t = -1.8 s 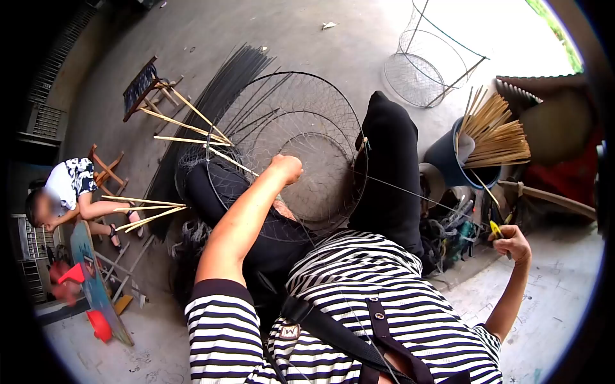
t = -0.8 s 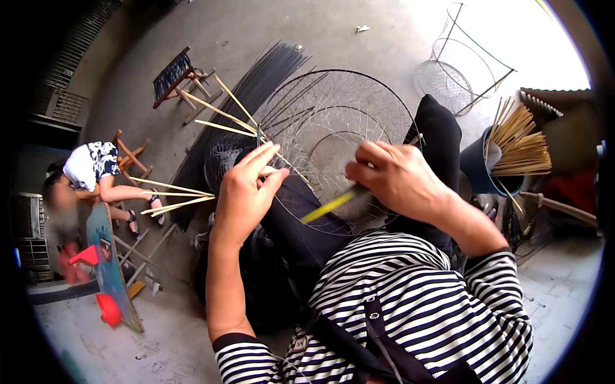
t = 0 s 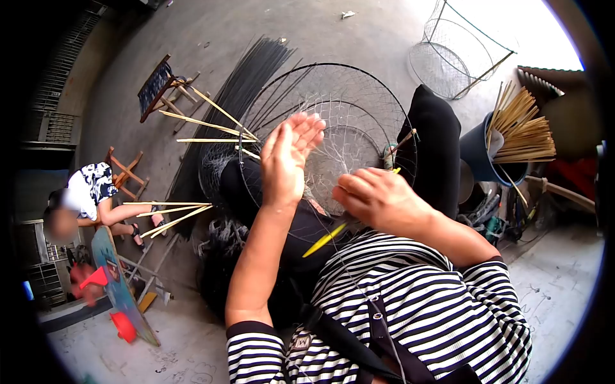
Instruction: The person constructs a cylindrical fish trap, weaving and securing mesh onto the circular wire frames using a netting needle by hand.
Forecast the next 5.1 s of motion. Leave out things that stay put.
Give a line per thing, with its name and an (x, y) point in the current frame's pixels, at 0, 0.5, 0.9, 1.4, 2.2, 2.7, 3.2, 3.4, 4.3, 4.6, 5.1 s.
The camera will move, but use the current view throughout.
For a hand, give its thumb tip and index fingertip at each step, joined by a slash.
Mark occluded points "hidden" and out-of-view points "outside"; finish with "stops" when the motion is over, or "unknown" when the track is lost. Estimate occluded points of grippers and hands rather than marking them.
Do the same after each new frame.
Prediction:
cylindrical mesh fish trap with wire hoops: (329, 149) (327, 150) (329, 148) (324, 143) (312, 153) (314, 153) (310, 157) (309, 156) (309, 157) (310, 154) (313, 150)
yellow netting needle with dark twine: (341, 228) (367, 155) (350, 158) (329, 160) (332, 158) (317, 170) (329, 162) (331, 159) (327, 168) (326, 160) (279, 181)
left hand: (288, 125)/(306, 115) (287, 156)/(323, 147) (295, 150)/(331, 142) (287, 149)/(331, 139) (276, 180)/(280, 155) (280, 178)/(295, 159) (263, 185)/(285, 163) (277, 185)/(286, 161) (297, 178)/(289, 157) (303, 176)/(299, 157) (316, 167)/(313, 151)
right hand: (352, 204)/(344, 191) (380, 175)/(382, 154) (369, 169)/(368, 151) (345, 171)/(346, 154) (360, 166)/(326, 151) (332, 180)/(305, 160) (363, 160)/(321, 150) (362, 160)/(325, 148) (351, 165)/(326, 156) (350, 160)/(329, 149) (296, 193)/(281, 163)

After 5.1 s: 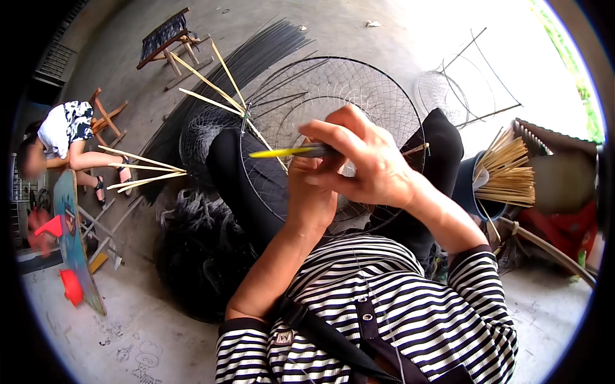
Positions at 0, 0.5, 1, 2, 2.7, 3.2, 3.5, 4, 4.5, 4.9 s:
cylindrical mesh fish trap with wire hoops: (332, 134) (334, 142) (333, 143) (343, 169) (332, 174) (327, 179) (326, 179) (328, 176) (330, 174) (334, 170)
yellow netting needle with dark twine: (306, 152) (462, 297) (292, 125) (293, 163) (226, 178) (258, 179) (259, 176) (262, 175) (259, 178) (256, 185)
left hand: (341, 150)/(339, 134) (328, 135)/(320, 103) (272, 117)/(281, 105) (186, 164)/(199, 170) (226, 170)/(233, 170) (271, 182)/(269, 175) (270, 175)/(272, 171) (276, 171)/(275, 170) (270, 172)/(270, 173) (256, 173)/(257, 177)
right hand: (318, 170)/(316, 133) (441, 319)/(385, 314) (303, 141)/(303, 130) (308, 164)/(306, 162) (296, 170)/(298, 168) (285, 169)/(286, 170) (282, 172)/(282, 170) (280, 172)/(281, 171) (285, 174)/(286, 173) (289, 178)/(289, 175)

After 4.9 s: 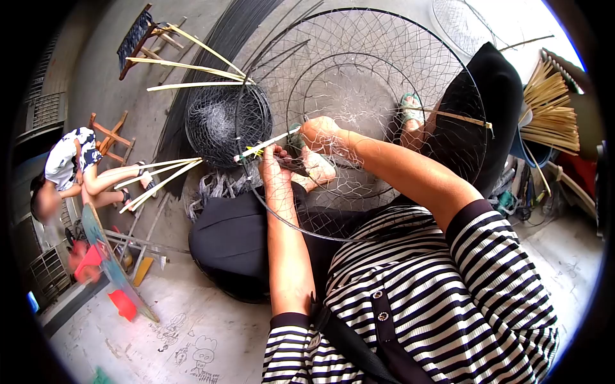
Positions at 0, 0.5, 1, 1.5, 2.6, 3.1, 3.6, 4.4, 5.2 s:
cylindrical mesh fish trap with wire hoops: (360, 120) (363, 120) (368, 104) (328, 71) (357, 28) (344, 20) stops
yellow netting needle with dark twine: (274, 156) (267, 157) (271, 145) (289, 153) (334, 175) (353, 165) (561, 187) (578, 180) (582, 196)
left hand: (271, 143)/(274, 147) (271, 145)/(272, 150) (275, 141)/(277, 145) (297, 143)/(299, 149) (340, 155)/(340, 154) (353, 146)/(360, 146) (404, 135)/(408, 133) (381, 192)/(385, 190) (370, 220)/(379, 220)
right hand: (308, 141)/(308, 138) (319, 144)/(319, 140) (397, 181)/(378, 157) (354, 182)/(329, 181) (372, 42)/(370, 36) (372, 184)/(383, 174) (546, 193)/(534, 183) (567, 205)/(554, 196) (572, 219)/(558, 200)

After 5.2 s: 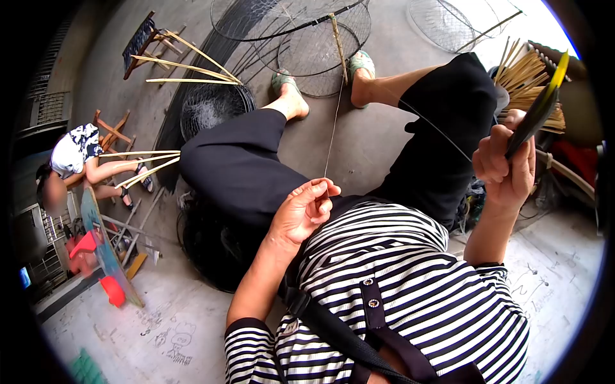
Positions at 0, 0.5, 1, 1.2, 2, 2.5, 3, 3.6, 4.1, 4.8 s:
yellow netting needle with dark twine: (536, 113) hidden (559, 104) (412, 62) (384, 94) (381, 111) (353, 91) (376, 93) (470, 94) hidden
left hand: (321, 183)/(330, 183) (373, 83)/(375, 82) (359, 90)/(361, 90) (350, 99)/(353, 98) (357, 103)/(361, 102) (367, 110)/(372, 108) (365, 109)/(369, 107) (342, 99)/(347, 98) (356, 97)/(358, 96) (359, 65)/(361, 63)

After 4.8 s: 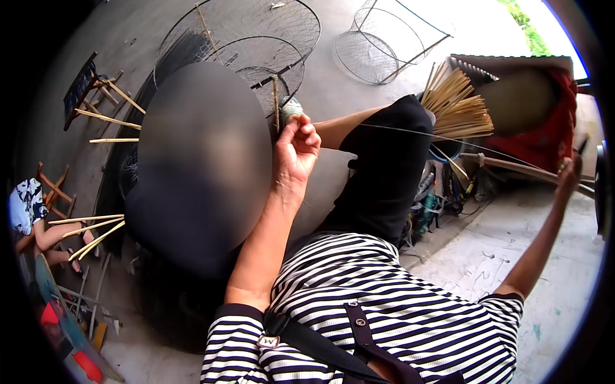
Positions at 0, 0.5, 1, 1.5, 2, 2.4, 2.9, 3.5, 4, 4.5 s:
cylindrical mesh fish trap with wire hoops: (248, 43) (248, 43) (236, 72) (239, 76) stops
yellow netting needle with dark twine: (578, 154) (280, 124) (289, 130) (284, 154) (473, 177) (435, 151) (324, 150) (321, 149) (348, 172) (356, 171)
left hand: (296, 121)/(298, 118) (283, 146)/(285, 146) (271, 142)/(273, 144) (281, 138)/(284, 138) (293, 148)/(295, 148) (298, 148)/(299, 148) (300, 147)/(301, 147) (300, 150)/(302, 150) (303, 153)/(306, 152) (301, 153)/(308, 150)
right hand: (572, 153)/(571, 143) (304, 121)/(290, 111) (301, 116)/(298, 114) (286, 141)/(280, 133) (467, 191)/(463, 173) (432, 160)/(433, 143) (322, 166)/(317, 172) (310, 167)/(311, 171) (326, 180)/(331, 182) (327, 179)/(328, 182)

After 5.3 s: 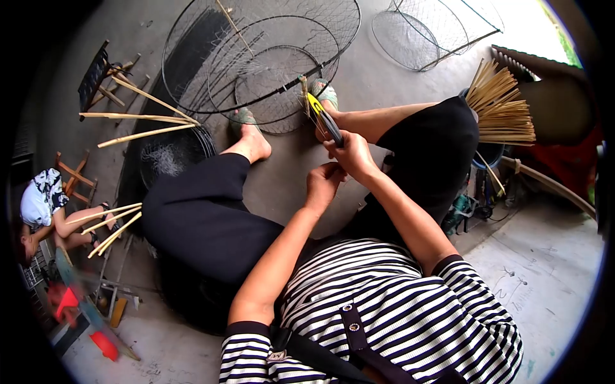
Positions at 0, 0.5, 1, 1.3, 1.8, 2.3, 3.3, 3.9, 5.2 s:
cylindrical mesh fish trap with wire hoops: (264, 62) (273, 50) (264, 45) (260, 45) (262, 47) (248, 53) (255, 54) stops
yellow netting needle with dark twine: (325, 121) (312, 145) (294, 110) (289, 115) (304, 106) (294, 107) (292, 124) (290, 158) (286, 175)
small black wire hoop: hidden hidden hidden hidden hidden hidden hidden (416, 157) (501, 157)
left hand: (340, 166)/(344, 167) (319, 144)/(321, 118) (300, 121)/(299, 118) (299, 112)/(301, 117) (312, 106)/(312, 109) (299, 104)/(300, 104) (313, 122)/(308, 117) (308, 143)/(303, 137) (295, 161)/(299, 162)
right hand: (328, 141)/(331, 143) (332, 148)/(331, 138) (315, 113)/(317, 111) (310, 115)/(314, 113) (321, 111)/(326, 107) (309, 113)/(314, 107) (319, 155)/(321, 143) (415, 174)/(421, 173) (491, 185)/(494, 168)

